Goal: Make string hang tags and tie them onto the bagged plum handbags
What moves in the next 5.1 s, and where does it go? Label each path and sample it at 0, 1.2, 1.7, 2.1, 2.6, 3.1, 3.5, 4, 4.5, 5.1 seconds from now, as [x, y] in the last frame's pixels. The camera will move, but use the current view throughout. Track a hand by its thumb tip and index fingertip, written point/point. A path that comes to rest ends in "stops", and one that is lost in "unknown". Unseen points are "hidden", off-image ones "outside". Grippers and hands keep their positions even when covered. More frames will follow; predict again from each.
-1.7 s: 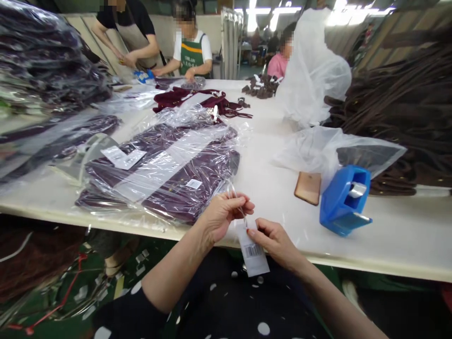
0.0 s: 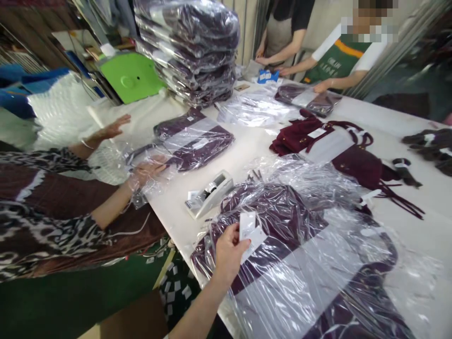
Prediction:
white barcode hang tag with string: hidden hidden outside outside outside outside [410, 331] [391, 337] [370, 316] [352, 296]
white barcode hang tag: [253, 240] [250, 153] [285, 167] outside outside stops
white barcode hang tag: [247, 224] [249, 146] [287, 156] outside outside stops
plum handbag in clear plastic bag: [304, 273] [304, 273] [304, 273] [304, 273] [304, 273] [304, 273] [304, 273] [304, 273] [306, 281] [277, 282]
left hand: [251, 240]/[244, 225] [253, 153]/[252, 151] [294, 171]/[291, 165] outside outside [436, 334]/[415, 324] [421, 296]/[410, 295] [362, 202]/[371, 203] [355, 221]/[342, 227] [296, 223]/[311, 229]

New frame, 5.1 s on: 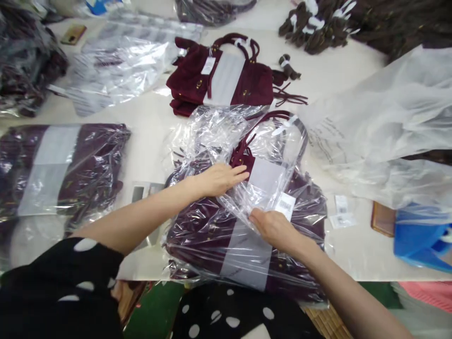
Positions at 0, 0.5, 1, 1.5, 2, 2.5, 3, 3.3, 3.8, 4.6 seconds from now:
white barcode hang tag with string: [284, 206] [275, 185] [279, 187] [281, 180] [283, 179] [279, 181] [279, 181] [280, 181] [277, 180] [273, 176]
plum handbag in clear plastic bag: [247, 226] [247, 230] [248, 228] [247, 230] [248, 229] [248, 226] [249, 225] [245, 226] [247, 224] [247, 188]
left hand: [230, 184]/[243, 178] [221, 191]/[218, 191] [232, 143]/[231, 143] [241, 162]/[239, 155] [244, 151]/[242, 152] [238, 153]/[247, 152] [237, 153]/[239, 153] [235, 153]/[242, 154] [235, 153]/[239, 155] [233, 150]/[235, 154]
right hand: [252, 218]/[255, 220] [246, 179]/[243, 186] [251, 185]/[249, 193] [253, 176]/[250, 183] [249, 162]/[247, 168] [245, 156]/[242, 163] [244, 156]/[242, 162] [245, 158]/[243, 161] [242, 157]/[241, 161] [243, 156]/[240, 159]

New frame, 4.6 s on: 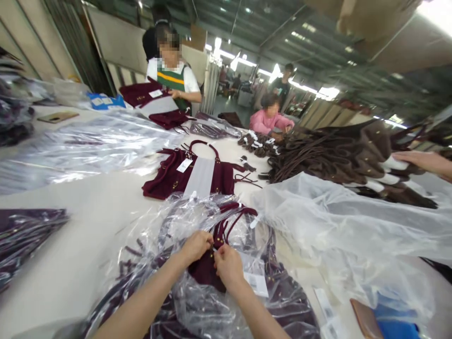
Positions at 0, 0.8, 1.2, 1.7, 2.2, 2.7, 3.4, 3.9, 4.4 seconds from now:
white barcode hang tag with string: [255, 283] [254, 278] [247, 271] [238, 263] [230, 256] [231, 259] [207, 275] [201, 264] [195, 254]
plum handbag in clear plastic bag: [226, 306] [226, 338] outside outside outside outside outside stops
left hand: [208, 247]/[211, 252] [201, 242]/[206, 243] [203, 238]/[206, 238] [209, 243]/[209, 239] [212, 244]/[209, 248] [211, 245]/[213, 243] [204, 275]/[203, 276] [204, 287]/[203, 282] [198, 275]/[200, 268]
right hand: [219, 255]/[216, 258] [209, 244]/[208, 244] [209, 246]/[208, 246] [210, 241]/[208, 245] [229, 267]/[230, 250] [226, 262]/[227, 260] [212, 278]/[215, 273] [206, 264]/[212, 262] [204, 262]/[208, 265]

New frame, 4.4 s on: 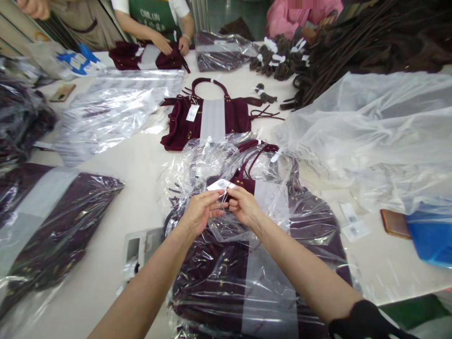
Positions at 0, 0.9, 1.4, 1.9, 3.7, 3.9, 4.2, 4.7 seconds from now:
white barcode hang tag with string: [221, 186] [231, 232] [231, 232] [231, 232] hidden hidden hidden hidden
plum handbag in clear plastic bag: [265, 259] [259, 241] [266, 259] [292, 281] [167, 148] [161, 163] [155, 137] [208, 96]
left hand: [223, 197]/[224, 193] [218, 279]/[222, 270] [198, 258]/[188, 254] [227, 318]/[218, 300] outside outside outside [158, 105]/[150, 107]
right hand: [226, 188]/[231, 190] [313, 225]/[313, 212] [333, 264]/[330, 257] [359, 276]/[346, 279] unknown

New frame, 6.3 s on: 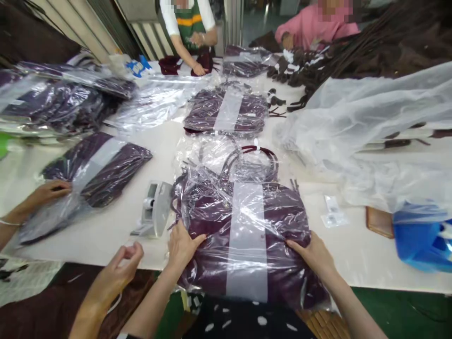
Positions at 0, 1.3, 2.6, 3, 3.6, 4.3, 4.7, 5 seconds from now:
plum handbag in clear plastic bag: [246, 235] [241, 228] [246, 235] [250, 262] hidden hidden hidden [253, 242]
plum handbag in clear plastic bag: hidden hidden hidden hidden hidden [228, 213] [224, 209] [235, 182]
right hand: [290, 235]/[304, 229] [234, 186]/[228, 182] [260, 272]/[242, 248] [231, 314]/[220, 289] unknown

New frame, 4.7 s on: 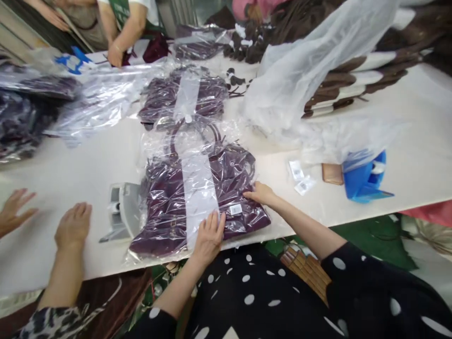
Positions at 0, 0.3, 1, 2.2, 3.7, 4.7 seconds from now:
white barcode hang tag: [305, 185] [301, 177] [296, 166] [201, 204] [195, 196] [196, 188]
plum handbag in clear plastic bag: [199, 198] [200, 169] [196, 198] [196, 198] [196, 198] [191, 194]
left hand: [216, 235]/[224, 217] [185, 203]/[186, 191] [221, 245]/[216, 222] [184, 197]/[190, 195] [178, 189]/[180, 190] [168, 136]/[165, 116]
right hand: [243, 194]/[249, 189] [246, 149]/[245, 156] [294, 172]/[301, 168] [201, 209]/[199, 200] [195, 200]/[194, 195] [186, 168]/[191, 178]

